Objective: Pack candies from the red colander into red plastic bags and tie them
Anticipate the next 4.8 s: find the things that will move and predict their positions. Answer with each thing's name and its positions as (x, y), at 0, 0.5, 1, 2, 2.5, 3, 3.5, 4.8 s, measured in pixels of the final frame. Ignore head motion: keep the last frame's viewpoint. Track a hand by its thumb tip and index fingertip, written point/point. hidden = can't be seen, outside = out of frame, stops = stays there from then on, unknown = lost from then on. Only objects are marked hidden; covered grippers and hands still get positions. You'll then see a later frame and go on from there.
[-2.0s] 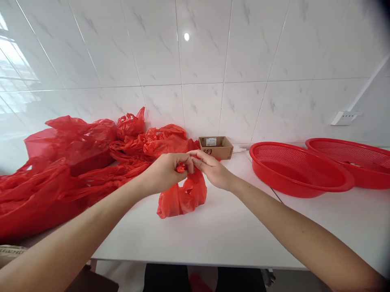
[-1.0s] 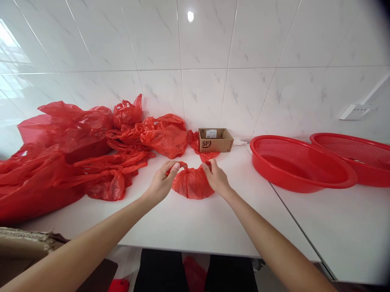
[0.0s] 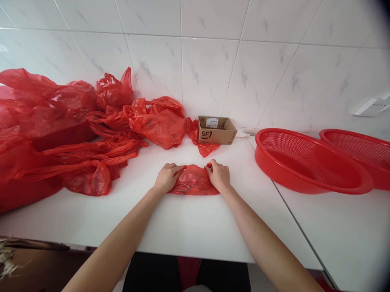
small red plastic bag: (193, 180) (192, 184) (193, 187) (202, 198) (111, 200) (35, 207) (45, 199) hidden
left hand: (182, 170)/(187, 169) (166, 190)/(162, 202) (165, 167)/(177, 168) (203, 173)/(206, 181) (134, 154)/(129, 165) (72, 178)/(70, 166) (80, 191)/(88, 160) (147, 109)/(146, 102)
right hand: (207, 167)/(208, 168) (217, 161)/(217, 168) (218, 158)/(218, 166) (222, 157)/(222, 155) (208, 163)/(207, 165) (205, 166)/(205, 168) (197, 173)/(198, 177) (193, 174)/(194, 180)

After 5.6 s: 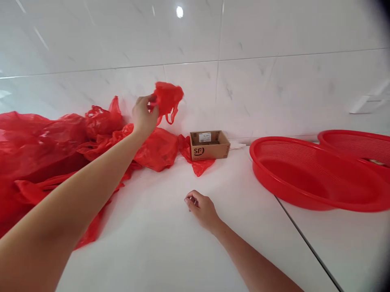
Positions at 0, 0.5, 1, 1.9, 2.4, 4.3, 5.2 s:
small red plastic bag: (167, 98) (191, 198) (187, 202) (195, 192) (190, 187) (206, 231) (209, 258)
red plastic colander: (363, 150) (363, 150) (363, 150) (363, 150) (363, 150) outside (242, 182)
left hand: (158, 108)/(156, 99) (178, 184)/(182, 179) (185, 205)/(188, 192) (172, 198)/(172, 191) (148, 191)/(157, 183) (170, 202)/(168, 193) (172, 206)/(174, 200)

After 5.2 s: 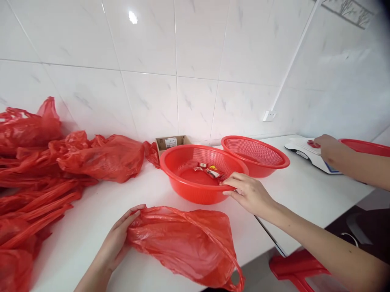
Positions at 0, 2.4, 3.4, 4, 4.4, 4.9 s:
small red plastic bag: (183, 242) (145, 259) (135, 266) (142, 266) (153, 263) (153, 259)
red plastic colander: (203, 173) (211, 178) stops
pair of small red wrapped candies: (200, 168) (200, 168) (170, 241) (157, 239) (157, 249) (157, 249)
red candy packet with yellow lettering: (213, 171) (213, 171) (213, 171) (213, 171) (213, 171) (226, 185)
left hand: (144, 210)/(145, 205) (82, 279)/(88, 249) (79, 286)/(73, 245) (103, 280)/(98, 243) (100, 278)/(92, 248) (104, 273)/(100, 248)

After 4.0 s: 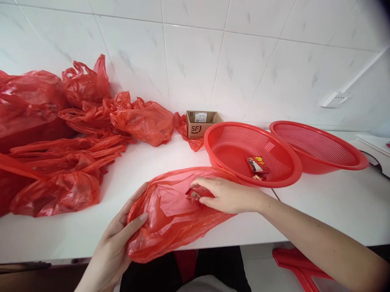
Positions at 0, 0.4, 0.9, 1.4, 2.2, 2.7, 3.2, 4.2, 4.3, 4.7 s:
small red plastic bag: (177, 211) (184, 212) (182, 210) (185, 214) (181, 211) (180, 210) (179, 208) (179, 213) stops
red plastic colander: (252, 155) (252, 155) (252, 155) (252, 155) (252, 155) (252, 155) (252, 155) (255, 162) (259, 165) (260, 155)
red candy packet with yellow lettering: (257, 165) (257, 165) (256, 168) (194, 174) (177, 209) stops
small bunch of red wrapped candies: (259, 177) (259, 177) (259, 177) (261, 177) (265, 177) (268, 180) (257, 159) (188, 196) stops
right hand: (203, 197)/(193, 192) (246, 145)/(243, 139) (251, 168)/(248, 160) (196, 171)/(195, 166) (255, 186)/(248, 173) (260, 181)/(268, 177) (248, 160)/(254, 160) (247, 198)/(235, 184) (246, 211)/(233, 195) (249, 177)/(241, 166)

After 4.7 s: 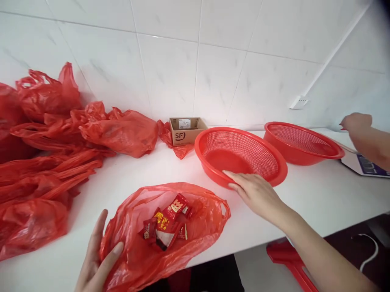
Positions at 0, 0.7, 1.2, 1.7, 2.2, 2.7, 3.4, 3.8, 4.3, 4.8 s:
small red plastic bag: (163, 230) (157, 227) (132, 219) (121, 241) (133, 222) (153, 222) (164, 193) (168, 183) stops
red plastic colander: (240, 159) (244, 147) stops
left hand: (121, 234)/(105, 214) (35, 210)/(38, 215) unknown
right hand: (233, 181)/(224, 171) (233, 146)/(230, 143) (200, 93)/(200, 89) (126, 136)/(112, 120) (148, 149)/(135, 147) (175, 156)/(176, 167) (172, 171)/(173, 172) (180, 166)/(180, 166) (179, 164)/(179, 163) (169, 167)/(179, 163)

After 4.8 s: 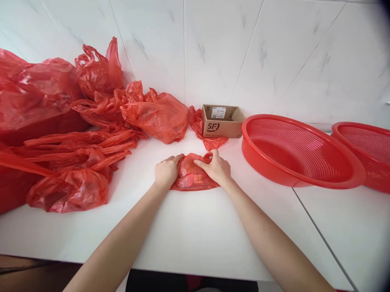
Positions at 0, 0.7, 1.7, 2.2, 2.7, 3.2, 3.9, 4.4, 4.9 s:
small red plastic bag: (194, 174) (196, 175) (193, 174) (198, 180) hidden hidden outside outside hidden
left hand: (178, 162)/(183, 156) (183, 168)/(187, 152) (181, 156)/(182, 157) (188, 169)/(188, 168) unknown
right hand: (198, 159)/(209, 156) (198, 166)/(204, 158) (215, 152)/(219, 157) (216, 153)/(220, 154) (116, 232)/(120, 227) outside unknown

